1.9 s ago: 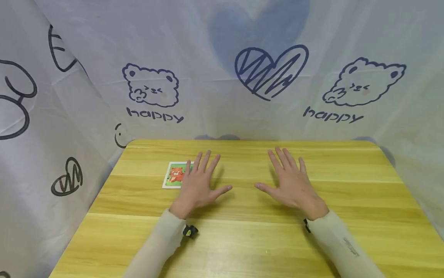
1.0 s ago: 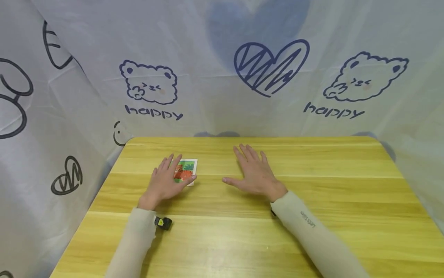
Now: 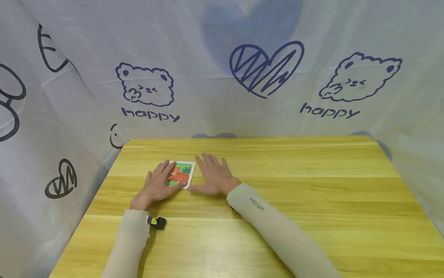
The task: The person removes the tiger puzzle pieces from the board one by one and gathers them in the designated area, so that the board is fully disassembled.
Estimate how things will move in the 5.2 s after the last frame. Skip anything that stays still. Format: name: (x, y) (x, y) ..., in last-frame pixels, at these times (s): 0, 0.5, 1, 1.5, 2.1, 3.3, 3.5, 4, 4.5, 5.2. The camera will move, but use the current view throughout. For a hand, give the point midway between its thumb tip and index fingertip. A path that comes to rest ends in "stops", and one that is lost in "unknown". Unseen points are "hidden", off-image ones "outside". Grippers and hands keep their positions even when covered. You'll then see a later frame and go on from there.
white tiger puzzle board: (180, 175) (179, 176) (185, 179) (197, 182) (218, 191) (244, 207) (249, 212) (252, 215) stops
left hand: (181, 170) (183, 170) (188, 175) (200, 180) (220, 190) (243, 206) (248, 211) (251, 214) (252, 216) (250, 221)
right hand: (192, 170) (184, 177) (190, 181) (200, 184) (220, 192) (251, 209) (256, 212) (259, 214) stops

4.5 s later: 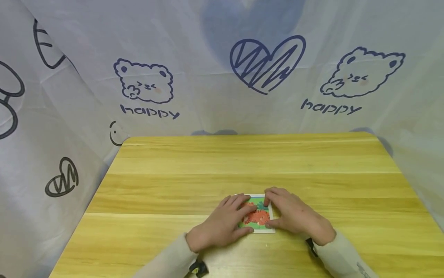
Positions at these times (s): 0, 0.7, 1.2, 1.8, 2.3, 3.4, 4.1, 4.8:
right hand: (262, 212) (262, 211) (262, 210) (263, 208) (262, 202) (262, 201) (262, 200) (262, 196)

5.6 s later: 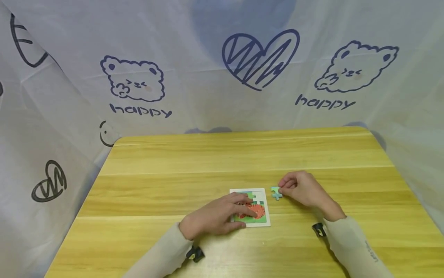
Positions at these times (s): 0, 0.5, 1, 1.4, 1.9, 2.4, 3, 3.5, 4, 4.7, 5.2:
orange puzzle piece with teal tips: (259, 208) (259, 208) (259, 208) (259, 208) (259, 208) (259, 208) (259, 206) (258, 206) (262, 199) (278, 201) (284, 200)
right hand: (274, 187) (273, 190) (273, 190) (268, 194) (257, 205) (257, 205) (258, 204) (259, 202) (264, 195) (277, 196) (283, 194)

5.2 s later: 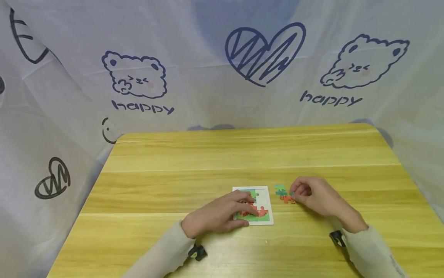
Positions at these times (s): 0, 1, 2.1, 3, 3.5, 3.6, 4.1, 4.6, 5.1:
orange puzzle piece with teal tips: (288, 198) (295, 188) hidden (295, 188) stops
orange and green corner puzzle piece: (264, 215) (264, 215) (264, 215) (264, 215) (263, 214) (263, 214) (272, 205) (294, 184) (307, 182)
right hand: (286, 193) (294, 184) (271, 197) (259, 210) (260, 209) (260, 209) (268, 199) (289, 179) (301, 177)

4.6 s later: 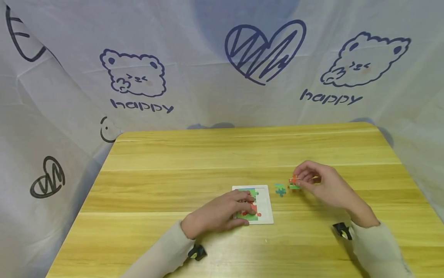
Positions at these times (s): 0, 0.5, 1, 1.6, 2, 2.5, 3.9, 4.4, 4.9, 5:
orange and green corner puzzle piece: (294, 183) (307, 181) (311, 185) stops
green puzzle piece with tiger ear: (252, 193) (252, 193) (252, 193) (252, 193) (252, 193) (252, 193) (250, 195) (249, 195) (260, 190) (262, 191)
right hand: (289, 178) (301, 176) (305, 180) (303, 176) (290, 179) (261, 193) (254, 193) (254, 191) (264, 189) (266, 189)

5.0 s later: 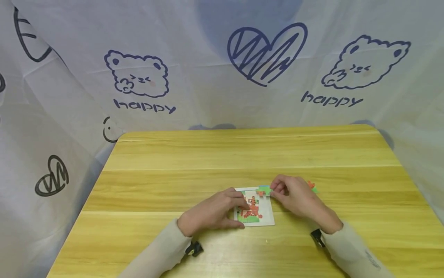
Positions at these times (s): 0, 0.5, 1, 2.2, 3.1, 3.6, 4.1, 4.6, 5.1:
green puzzle piece with tiger ear: (263, 192) (276, 194) (288, 198) (285, 205) hidden hidden hidden hidden (286, 208)
orange tiger face puzzle piece: (253, 205) (253, 205) (253, 205) (253, 205) (253, 205) (250, 205) (252, 202) (270, 198) (287, 198)
right hand: (267, 190) (279, 192) (290, 196) (285, 200) (246, 201) (247, 202) (251, 195) (264, 191) (281, 190)

